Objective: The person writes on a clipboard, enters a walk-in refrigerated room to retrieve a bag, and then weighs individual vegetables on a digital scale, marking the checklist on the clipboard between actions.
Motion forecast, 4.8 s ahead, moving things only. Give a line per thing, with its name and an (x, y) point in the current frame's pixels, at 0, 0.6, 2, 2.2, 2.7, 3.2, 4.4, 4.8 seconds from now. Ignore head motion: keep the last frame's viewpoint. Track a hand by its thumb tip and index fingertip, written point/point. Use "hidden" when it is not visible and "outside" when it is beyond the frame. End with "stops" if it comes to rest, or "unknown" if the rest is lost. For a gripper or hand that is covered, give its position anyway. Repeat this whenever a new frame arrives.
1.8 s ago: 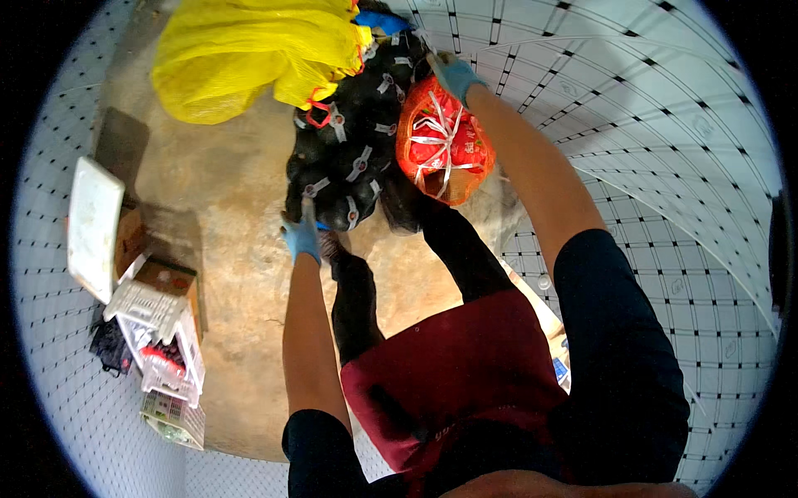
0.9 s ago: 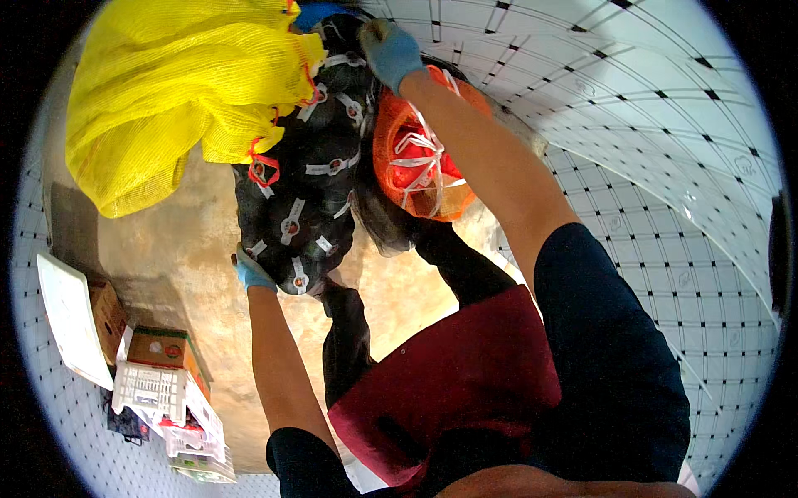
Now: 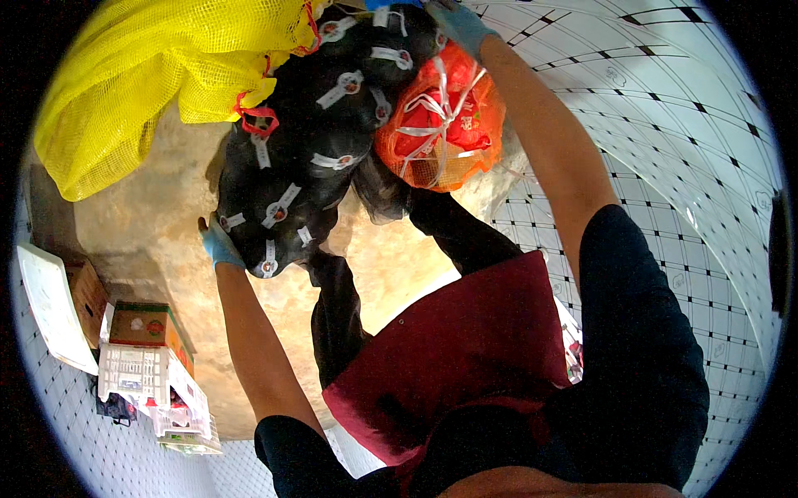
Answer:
black mesh bag with blue top and white drawstring: (312, 137) (296, 138) (298, 362) (262, 347) (379, 471) (245, 315) (511, 374) (513, 346)
left hand: (213, 213)/(204, 215) (211, 216)/(198, 217) (314, 413)/(295, 385) (287, 383)/(262, 351) (389, 489)/(367, 451) (250, 370)/(241, 315) (481, 409)/(484, 393) (501, 363)/(498, 350)
right hand: (419, 19)/outside outside (252, 428)/(247, 392) (228, 429)/(215, 396) (475, 394)/(471, 372) (439, 444)/(429, 443) (486, 395)/(481, 390) (497, 391)/(491, 387)

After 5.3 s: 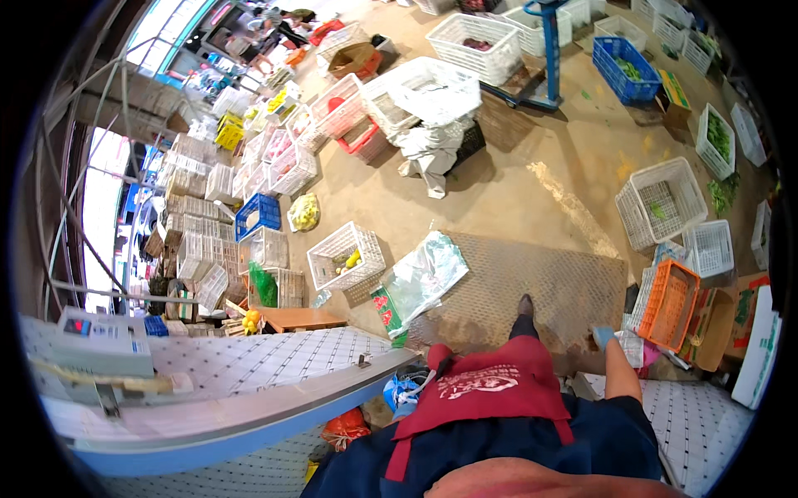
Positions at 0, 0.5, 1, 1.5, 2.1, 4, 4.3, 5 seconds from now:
black mesh bag with blue top and white drawstring: (405, 388) (432, 329) (453, 258) (455, 195) (448, 169) (431, 133) stops
left hand: (421, 400)/(417, 400) (442, 351)/(441, 356) (452, 284)/(450, 284) (468, 214)/(466, 217) (455, 179)/(458, 183) (428, 140)/(434, 139) (425, 133)/(428, 134) (426, 128)/(429, 130)
right hand: (592, 327)/(585, 335) (623, 213)/(621, 220) (656, 237)/(657, 244) (607, 101)/(609, 107) (591, 89)/(594, 93) (425, 119)/(430, 122) (434, 124)/(440, 128) (443, 132)/(456, 134)

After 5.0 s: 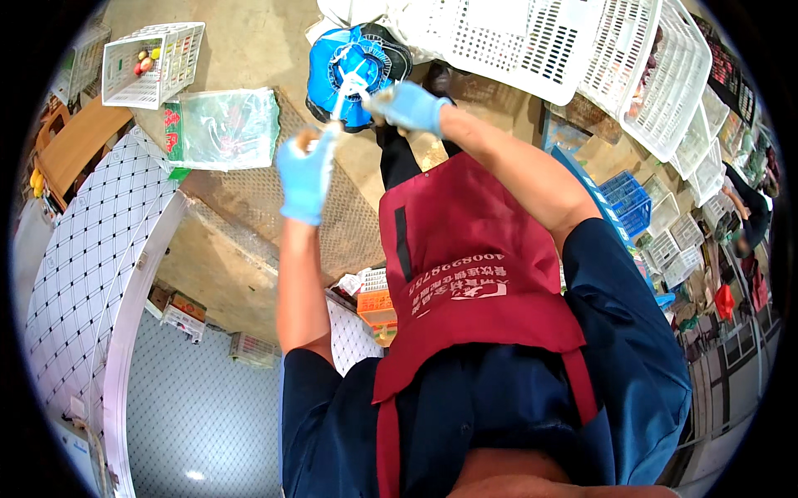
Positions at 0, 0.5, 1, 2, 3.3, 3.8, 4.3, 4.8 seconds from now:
black mesh bag with blue top and white drawstring: (358, 75) (356, 73) (353, 81) (348, 109) (360, 76) (358, 74) (357, 76) (362, 87)
left hand: (328, 125)/(320, 149) (270, 122)/(274, 134) (283, 118)/(286, 132) (219, 190)/(243, 214) (215, 105)/(222, 101) (362, 97)/(357, 89) (336, 125)/(317, 121) (297, 63)/(302, 75)
right hand: (367, 107)/(383, 122) (353, 81)/(356, 95) (389, 82)/(397, 100) (424, 232)/(428, 223) (499, 138)/(497, 116) (387, 93)/(381, 82) (374, 82)/(400, 86) (339, 13)/(335, 20)

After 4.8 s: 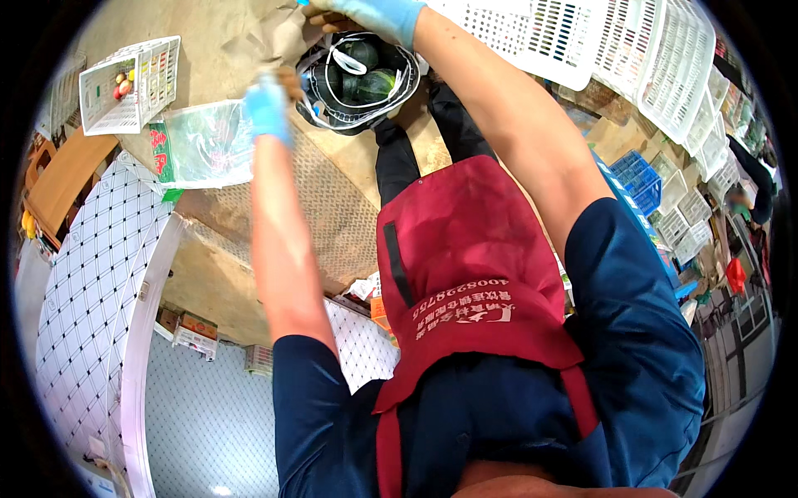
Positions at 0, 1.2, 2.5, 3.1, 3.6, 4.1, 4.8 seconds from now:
black mesh bag with blue top and white drawstring: (359, 82) (344, 74) (352, 72) (338, 79) (332, 67) (332, 66) (340, 67)
left hand: (282, 62)/(290, 75) (356, 59)/(355, 56) (355, 81)/(367, 54) (298, 132)/(294, 124) (299, 98)/(294, 87) (319, 78)/(311, 71) (301, 44)/(301, 36)
right hand: (326, 0)/(322, 9) (355, 111)/(357, 97) (363, 97)/(372, 81) (368, 40)/(363, 25) (343, 85)/(344, 70) (357, 88)/(350, 72) (361, 89)/(359, 53)

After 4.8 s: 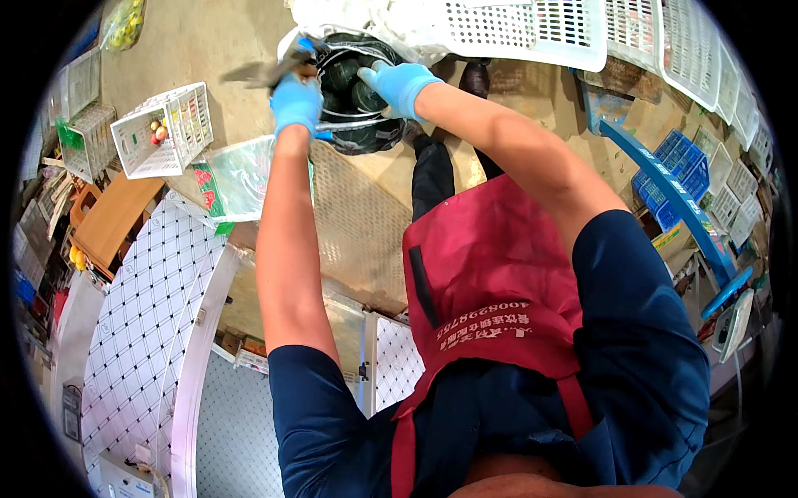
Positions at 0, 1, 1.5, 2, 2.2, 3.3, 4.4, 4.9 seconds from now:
black mesh bag with blue top and white drawstring: (353, 95) (374, 114) (509, 106) (509, 106) (509, 106) (509, 106) (348, 88) (350, 92)
dark green squash with white label: (370, 92) (657, 35) (715, 131) (718, 304) (715, 305) (665, 59) hidden hidden
dark green squash: hidden hidden (394, 48) (589, 18) (597, 9) (665, 36) hidden hidden
left hand: (312, 79)/(311, 71) (310, 88)/(279, 99) (404, 38)/(365, 54) (612, 14)/outside (623, 5)/outside (666, 47)/(645, 14) (347, 93)/(347, 94) (378, 81)/(370, 76)
right hand: (380, 112)/(370, 77) (658, 29)/(652, 43) (716, 123)/(714, 126) (713, 304)/(717, 315) (711, 307)/(713, 316) (663, 46)/(656, 59) (369, 90)/(363, 78) (382, 70)/(369, 56)

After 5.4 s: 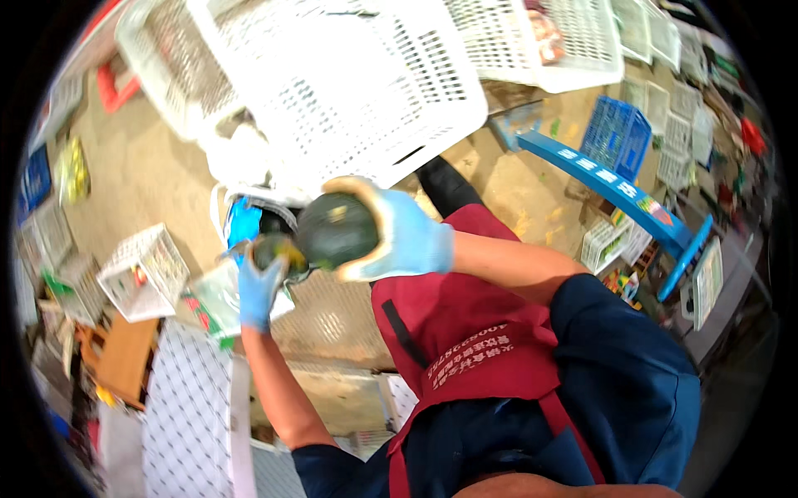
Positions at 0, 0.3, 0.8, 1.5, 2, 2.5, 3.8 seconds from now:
black mesh bag with blue top and white drawstring: (262, 227) (262, 227) (262, 227) (275, 225) (277, 235) (268, 226) (268, 226)
dark green squash: (337, 230) (545, 75) hidden hidden hidden hidden hidden
green squash with yellow patch: (277, 254) (477, 118) hidden hidden hidden hidden hidden
dark green squash: hidden hidden hidden hidden (263, 256) (248, 263) outside
dark green squash: hidden hidden hidden hidden (288, 244) (279, 244) (570, 4)
left hand: (287, 251)/(278, 229) (491, 124)/(463, 99) (465, 121)/(447, 110) (266, 216)/(255, 214) (287, 257)/(261, 247) (271, 265)/(233, 257) (271, 96)/(252, 108)
right hand: (345, 263)/(337, 181) (544, 71)/(547, 71) (550, 46)/(544, 44) (302, 227)/(279, 208) (309, 257)/(289, 217) (295, 264)/(279, 221) (494, 64)/(483, 64)

